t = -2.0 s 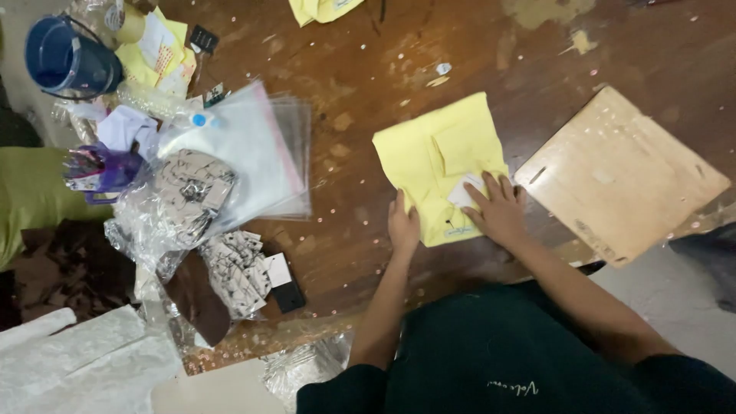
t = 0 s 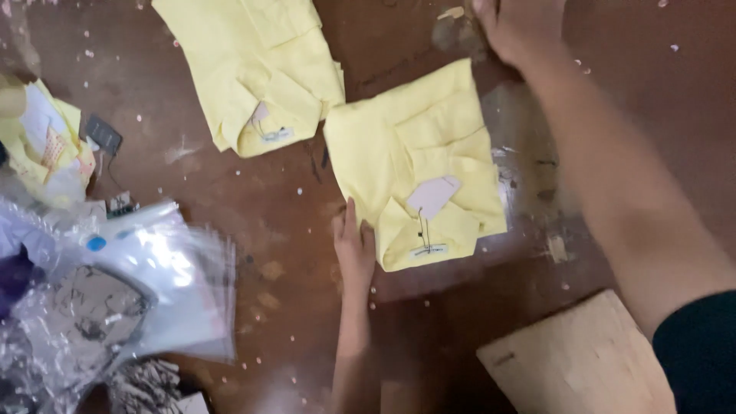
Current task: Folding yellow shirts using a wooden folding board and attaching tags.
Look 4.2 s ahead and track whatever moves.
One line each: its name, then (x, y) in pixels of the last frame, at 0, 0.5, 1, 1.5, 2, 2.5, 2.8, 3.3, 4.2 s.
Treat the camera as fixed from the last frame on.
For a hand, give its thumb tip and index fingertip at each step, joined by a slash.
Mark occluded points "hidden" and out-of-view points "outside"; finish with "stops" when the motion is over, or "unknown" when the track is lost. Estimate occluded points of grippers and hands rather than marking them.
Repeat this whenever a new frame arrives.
folded yellow shirt with tag: (416, 167) (360, 272) (336, 310) (332, 309) (379, 282) (442, 248) (438, 250) (448, 237) (562, 94)
stack of folded yellow shirts: hidden (477, 143) (457, 237) (479, 243) (479, 243) hidden hidden hidden hidden
left hand: (364, 223)/(350, 196) (321, 360)/(303, 339) outside/(266, 393) outside/(251, 397) outside (390, 340)/(374, 309) (386, 346)/(371, 316) (378, 330)/(367, 305) (374, 336)/(376, 324)

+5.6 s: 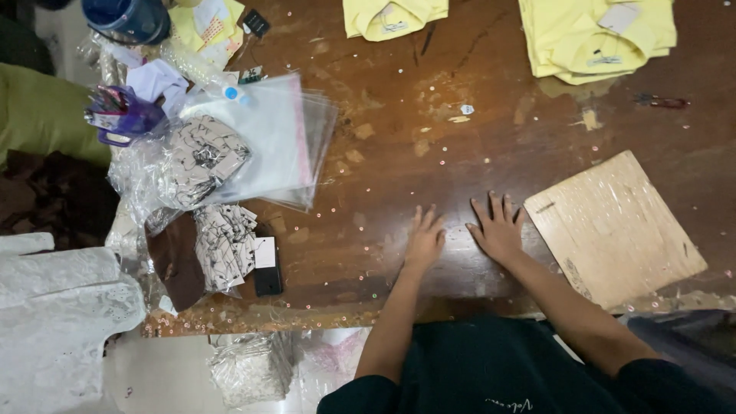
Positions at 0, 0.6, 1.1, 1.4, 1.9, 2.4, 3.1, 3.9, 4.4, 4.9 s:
folded yellow shirt: (394, 17) (394, 17) (397, 15) (409, 69) (396, 38) (408, 56) stops
left hand: (442, 231)/(445, 214) (384, 133)/(382, 117) (387, 137)/(378, 113) (400, 152)/(391, 126) (393, 125)/(382, 99) (402, 172)/(394, 148) (448, 284)/(454, 260) outside outside outside
right hand: (468, 224)/(471, 201) (393, 73)/(398, 46) (390, 75)/(391, 51) (403, 135)/(404, 109) (393, 110)/(393, 83) (422, 181)/(423, 152) (455, 302)/(469, 283) outside outside outside

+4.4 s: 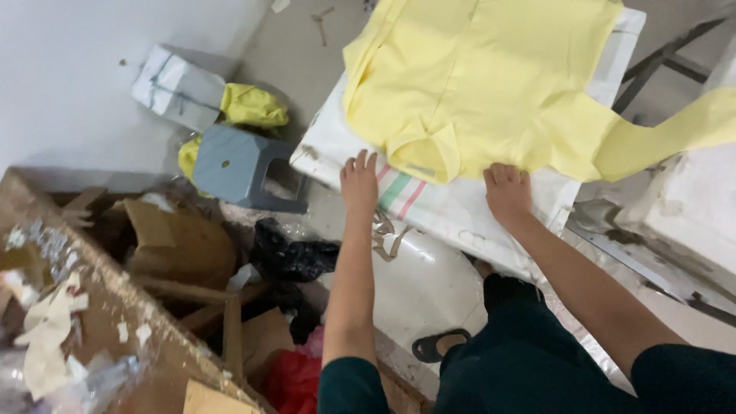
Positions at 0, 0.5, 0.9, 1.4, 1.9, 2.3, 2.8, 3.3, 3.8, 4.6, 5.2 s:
yellow long-sleeved shirt: (477, 80) (477, 78) (399, 159) (346, 247) (344, 319) (281, 279) outside outside outside outside outside
left hand: (375, 174)/(373, 157) (354, 142)/(360, 137) (250, 274)/(251, 267) outside/(265, 413) outside outside outside outside outside outside outside
right hand: (490, 189)/(486, 174) (498, 178)/(497, 173) (406, 279)/(405, 270) (392, 331)/(389, 323) (313, 326)/(315, 315) (151, 308)/(151, 306) outside outside outside outside outside

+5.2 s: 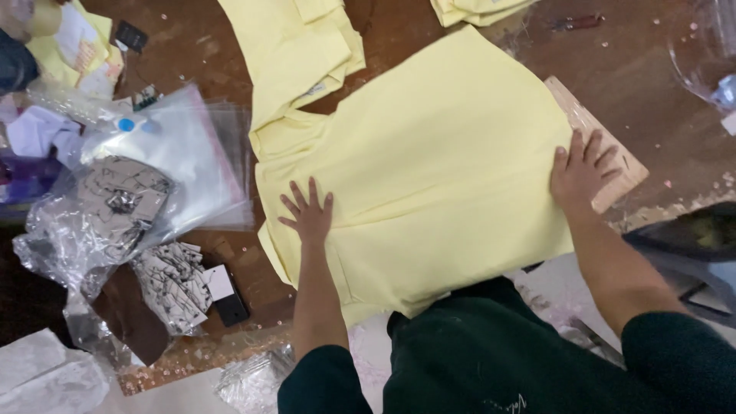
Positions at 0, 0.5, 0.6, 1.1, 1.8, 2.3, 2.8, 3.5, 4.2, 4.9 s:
wooden folding board: (598, 147) (589, 145) (600, 144) (466, 192) (310, 249) (316, 242) stops
left hand: (329, 194)/(310, 178) (330, 256)/(316, 241) (336, 276)/(319, 261) (330, 277)/(314, 264) (267, 310)/(264, 303) (281, 304)/(275, 301) (335, 283)/(314, 273) (340, 282)/(322, 271) (339, 279)/(317, 269) (335, 283)/(320, 268)
right hand: (561, 145)/(579, 130) (580, 148)/(612, 149) (593, 148)/(642, 154) (583, 111)/(593, 101) (295, 209)/(286, 201) (417, 229)/(414, 206) (555, 111)/(566, 113) (575, 104)/(584, 102) (587, 132)/(592, 131) (553, 180)/(567, 182)

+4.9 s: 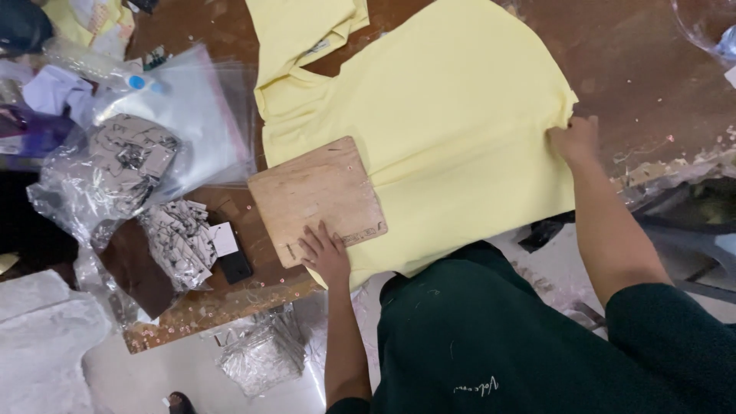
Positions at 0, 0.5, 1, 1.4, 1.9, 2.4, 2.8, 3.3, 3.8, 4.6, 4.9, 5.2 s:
yellow long-sleeved shirt: (428, 144) (430, 142) (431, 140) (431, 140) (434, 171) (431, 194) (432, 141) (433, 133) (434, 128) (431, 138) (438, 128) (436, 124)
left hand: (333, 236)/(319, 223) (334, 235)/(319, 222) (336, 238)/(320, 225) (328, 282)/(314, 280) (361, 291)/(350, 277) (324, 300)/(330, 298) (282, 224)/(271, 210) (358, 292)/(331, 288) (341, 281)/(346, 283) (362, 235)/(354, 215) (336, 226)/(330, 212) (345, 205)/(339, 189)
right hand: (551, 130)/(566, 133) (577, 117)/(582, 100) (579, 120)/(608, 108) (557, 218)/(580, 213) (483, 225)/(466, 227) (508, 244)/(509, 228) (499, 166)/(524, 155) (507, 205)/(510, 191) (444, 231)/(447, 205) (414, 88)/(393, 76) (547, 132)/(523, 115) (478, 147)/(470, 137)

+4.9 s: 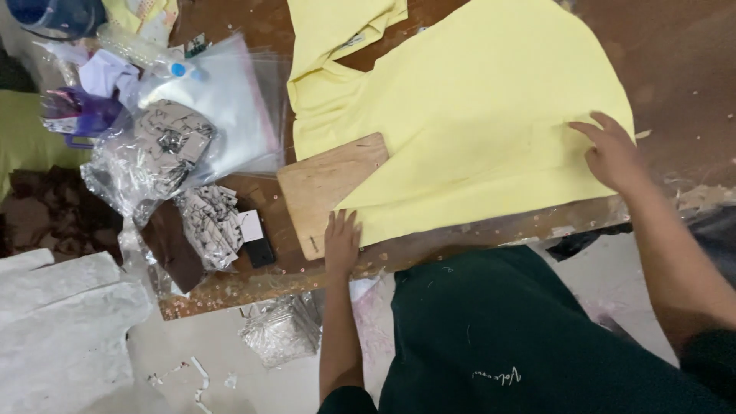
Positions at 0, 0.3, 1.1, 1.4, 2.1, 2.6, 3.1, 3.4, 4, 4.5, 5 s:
yellow long-sleeved shirt: (471, 132) (469, 127) (455, 123) (452, 129) (458, 161) (461, 166) (457, 163) (457, 166) (414, 180) (446, 173) (465, 161)
left hand: (358, 226)/(354, 211) (369, 205)/(364, 189) (299, 93)/(282, 99) (285, 102)/(286, 113) (310, 205)/(301, 196) (323, 217)/(317, 209) (319, 217)/(315, 216) (315, 218)/(318, 219) (341, 205)/(349, 197) (333, 227)/(336, 214) (332, 222)/(327, 207)
right hand: (590, 149)/(565, 129) (511, 157)/(504, 146) (472, 14)/outside (489, 26)/(483, 17) (575, 154)/(569, 151) (535, 166)/(533, 149) (344, 87)/(363, 67) (339, 84)/(345, 84) (336, 342)/(360, 337) (315, 106)/(309, 75) (392, 180)/(390, 168)

